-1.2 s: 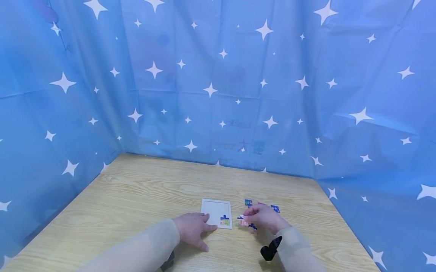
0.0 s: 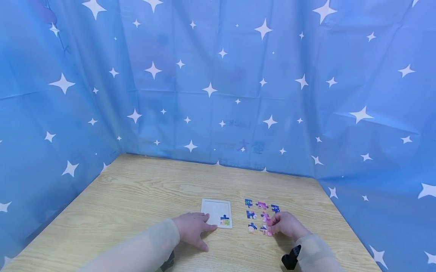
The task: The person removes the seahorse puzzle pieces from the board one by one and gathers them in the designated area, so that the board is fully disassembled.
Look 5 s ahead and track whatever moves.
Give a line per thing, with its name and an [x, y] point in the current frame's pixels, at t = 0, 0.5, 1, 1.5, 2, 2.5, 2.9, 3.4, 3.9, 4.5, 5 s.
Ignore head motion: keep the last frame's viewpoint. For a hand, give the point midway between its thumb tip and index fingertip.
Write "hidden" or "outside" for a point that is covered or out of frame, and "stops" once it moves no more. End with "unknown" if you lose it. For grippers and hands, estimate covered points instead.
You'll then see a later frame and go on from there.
right hand: [275, 229] [274, 227] [250, 216] [232, 217] [229, 220] [229, 220] [230, 220] [230, 219] stops

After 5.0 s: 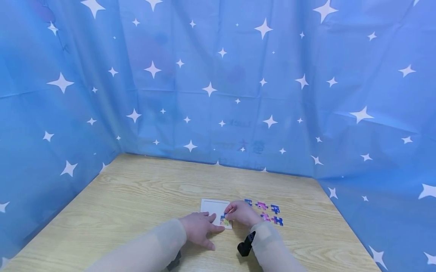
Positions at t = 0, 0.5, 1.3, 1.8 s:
yellow and blue corner puzzle piece: [225, 220] [233, 218] [263, 222] [281, 233]
right hand: [230, 216] [238, 213] [270, 218] [287, 228]

